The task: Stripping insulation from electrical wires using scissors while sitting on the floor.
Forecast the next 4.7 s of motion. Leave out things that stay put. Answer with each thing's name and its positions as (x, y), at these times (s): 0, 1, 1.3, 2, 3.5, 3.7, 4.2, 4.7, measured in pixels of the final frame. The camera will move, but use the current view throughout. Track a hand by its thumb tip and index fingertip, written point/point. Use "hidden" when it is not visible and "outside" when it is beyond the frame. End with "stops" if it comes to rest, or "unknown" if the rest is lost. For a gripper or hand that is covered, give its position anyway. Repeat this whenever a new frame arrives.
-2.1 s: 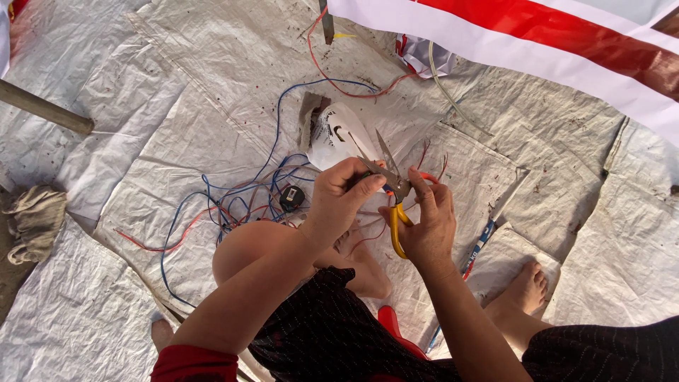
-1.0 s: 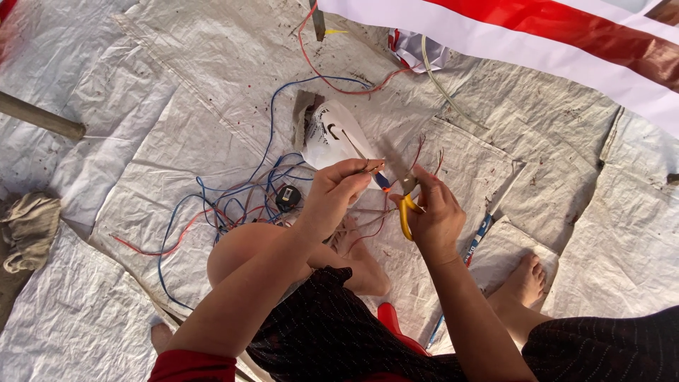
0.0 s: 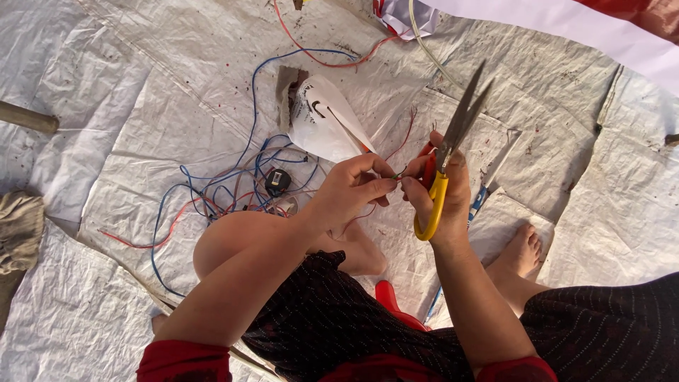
scissors with yellow and red handles: (445, 159) (447, 155) (469, 151) (393, 167) (382, 165) (383, 165) (385, 160) (397, 156)
gray cable with red and green wire ends: (393, 178) (348, 115) (355, 121) (362, 118) (360, 133) (361, 133) (364, 129) (366, 128)
left hand: (394, 185)/(395, 177) (342, 132)/(355, 116) (343, 137)/(355, 120) (352, 135)/(366, 114) (364, 145)/(363, 144) (365, 146)/(360, 149) (374, 154)/(370, 132) (353, 142)/(366, 128)
right hand: (407, 180)/(437, 138) (412, 192)/(465, 119) (432, 187)/(477, 123) (363, 212)/(404, 134) (360, 202)/(398, 139) (360, 201)/(400, 137) (358, 200)/(404, 135) (370, 193)/(417, 132)

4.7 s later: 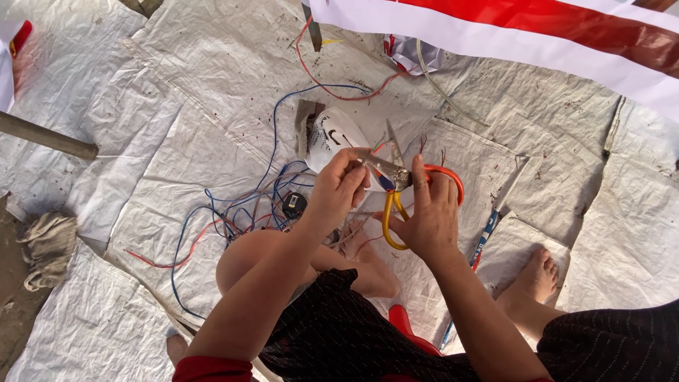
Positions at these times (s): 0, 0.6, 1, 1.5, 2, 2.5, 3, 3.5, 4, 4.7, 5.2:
scissors with yellow and red handles: (400, 180) (400, 179) (425, 195) (405, 186) (395, 179) (394, 181) (395, 181) (399, 179) (409, 181) (399, 180) (412, 183)
gray cable with red and green wire ends: (369, 155) (373, 163) (382, 160) (369, 145) (374, 149) (371, 156) (372, 157) (377, 155) (368, 155) (375, 163) (381, 162)
left hand: (358, 167)/(369, 154) (367, 173)/(377, 166) (371, 173)/(382, 163) (360, 159)/(366, 149) (375, 164)/(378, 154) (377, 168)/(370, 168) (376, 168)/(365, 176) (369, 169)/(374, 165) (363, 167)/(370, 155) (368, 172)/(375, 163) (375, 174)/(379, 164)
right hand: (376, 215)/(418, 157) (387, 201)/(409, 157) (408, 185)/(432, 150) (380, 214)/(415, 156) (381, 205)/(406, 157) (381, 203)/(404, 159) (382, 204)/(405, 160) (382, 200)/(414, 159) (378, 205)/(422, 155) (379, 199)/(412, 160) (391, 193)/(418, 161)

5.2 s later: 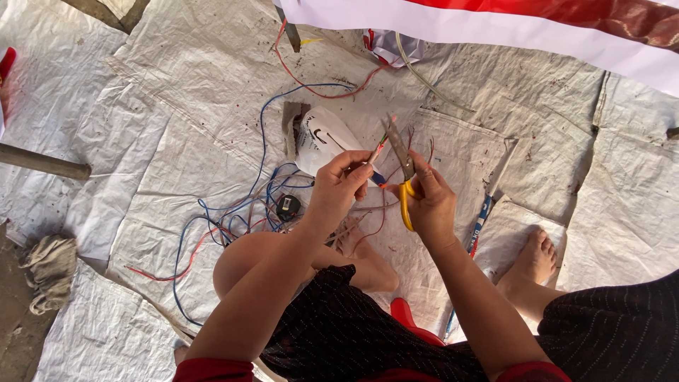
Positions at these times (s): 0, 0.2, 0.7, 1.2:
scissors with yellow and red handles: (407, 174) (447, 159) (463, 153) (445, 168)
gray cable with red and green wire ends: (373, 156) (381, 159) (396, 181) (388, 179)
left hand: (368, 169)/(372, 158) (372, 171)/(378, 163) (390, 184)/(394, 183) (380, 173)/(389, 173)
right hand: (387, 186)/(411, 151) (449, 163)/(436, 142) (422, 175)/(447, 134) (406, 188)/(429, 151)

